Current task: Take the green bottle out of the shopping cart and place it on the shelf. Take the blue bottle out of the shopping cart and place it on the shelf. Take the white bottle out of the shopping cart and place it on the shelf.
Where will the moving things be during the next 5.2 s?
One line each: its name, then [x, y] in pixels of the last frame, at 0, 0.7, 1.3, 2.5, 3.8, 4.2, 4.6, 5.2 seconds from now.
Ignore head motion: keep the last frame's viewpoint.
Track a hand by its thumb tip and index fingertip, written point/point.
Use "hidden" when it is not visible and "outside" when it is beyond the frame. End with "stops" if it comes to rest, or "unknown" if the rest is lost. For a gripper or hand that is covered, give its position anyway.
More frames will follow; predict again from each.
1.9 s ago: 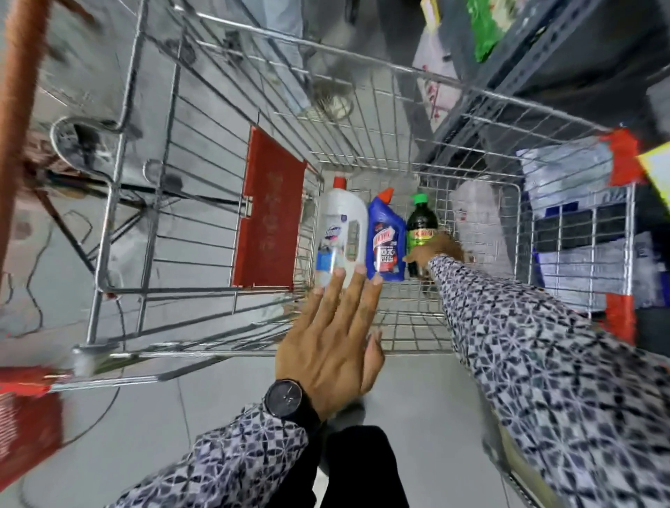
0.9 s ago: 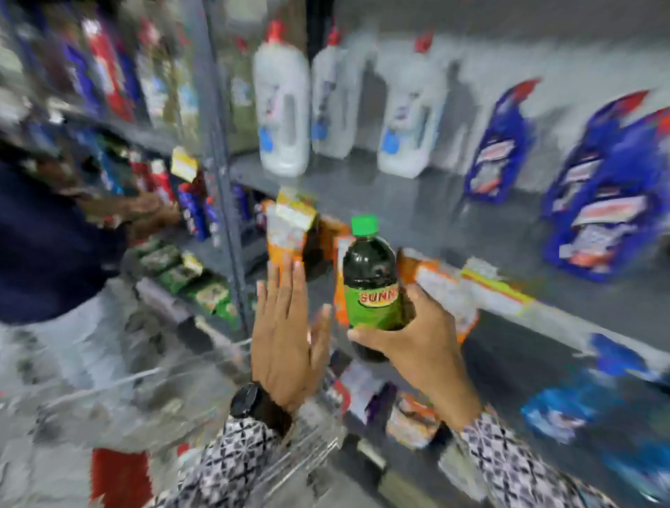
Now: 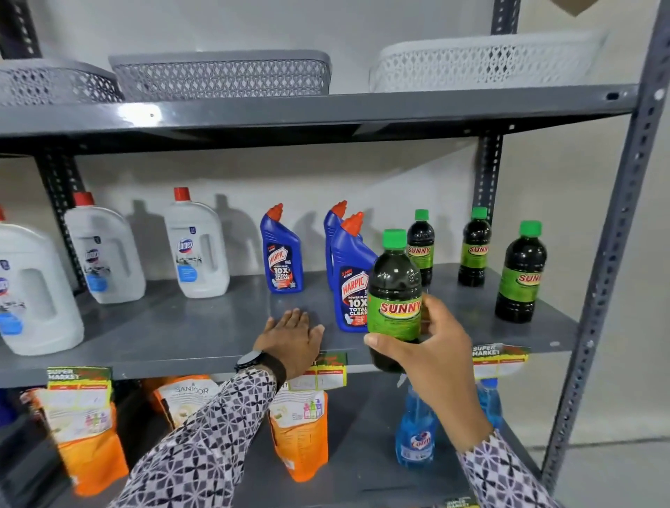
dark Sunny bottle with green cap and label: [395, 304] [415, 280] hidden hidden [416, 278] stops
blue Harpic bottle: outside outside outside outside [357, 305] [273, 274] [271, 276] [290, 280]
left hand: [319, 326]/[305, 311] [320, 325]/[306, 309] outside outside [315, 357]/[318, 316] [239, 304]/[244, 282] [238, 302]/[235, 282] outside
right hand: [368, 341]/[398, 300] [395, 310]/[423, 281] outside/[216, 478] outside [367, 362]/[375, 314] [266, 305]/[276, 283] [258, 305]/[274, 277] outside

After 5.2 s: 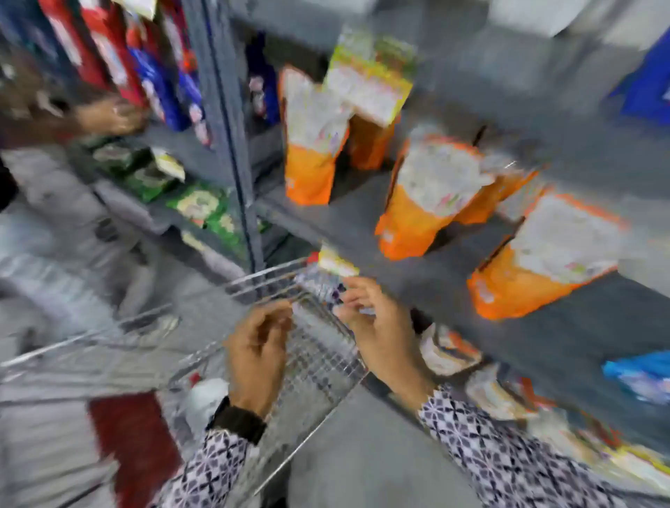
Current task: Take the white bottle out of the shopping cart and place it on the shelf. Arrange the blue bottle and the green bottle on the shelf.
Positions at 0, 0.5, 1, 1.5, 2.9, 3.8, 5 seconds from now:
white Domex bottle: [206, 405] [211, 426] [216, 417] [326, 338] outside outside outside
left hand: [283, 318]/[291, 305] [202, 432]/[197, 432] [201, 422]/[198, 417] [301, 336]/[316, 326] outside outside outside
right hand: [339, 309]/[340, 284] [240, 411]/[245, 411] [230, 415]/[238, 411] [355, 350]/[359, 355] outside [540, 37]/outside outside

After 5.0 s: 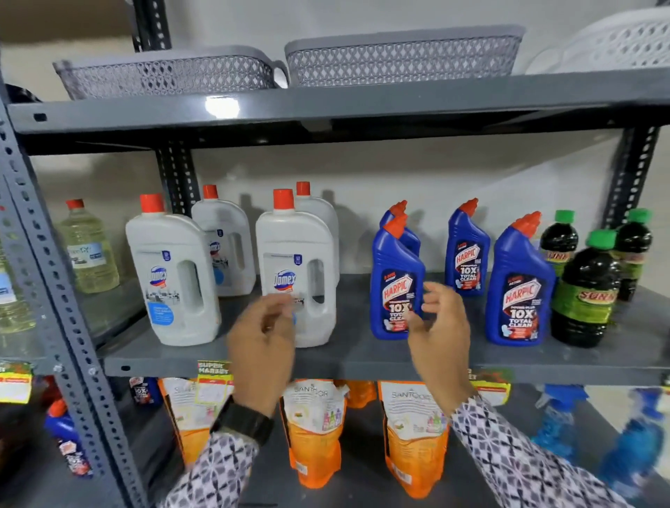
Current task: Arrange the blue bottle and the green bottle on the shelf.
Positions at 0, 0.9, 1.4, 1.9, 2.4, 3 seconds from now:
dark Sunny bottle with green cap and label: [586, 291] [586, 291] [586, 291] [586, 291] [627, 287] [631, 291]
blue Harpic bottle: [397, 283] [408, 286] [417, 285] stops
left hand: [286, 315]/[291, 297] [416, 325]/[407, 290] [408, 317]/[395, 282] [608, 348]/[574, 317] [628, 315]/[608, 294] [632, 326]/[609, 293]
right hand: [408, 316]/[426, 285] [443, 329]/[443, 292] [452, 334]/[459, 292] [608, 347]/[621, 304] [634, 332]/[626, 294] [641, 339]/[630, 298]

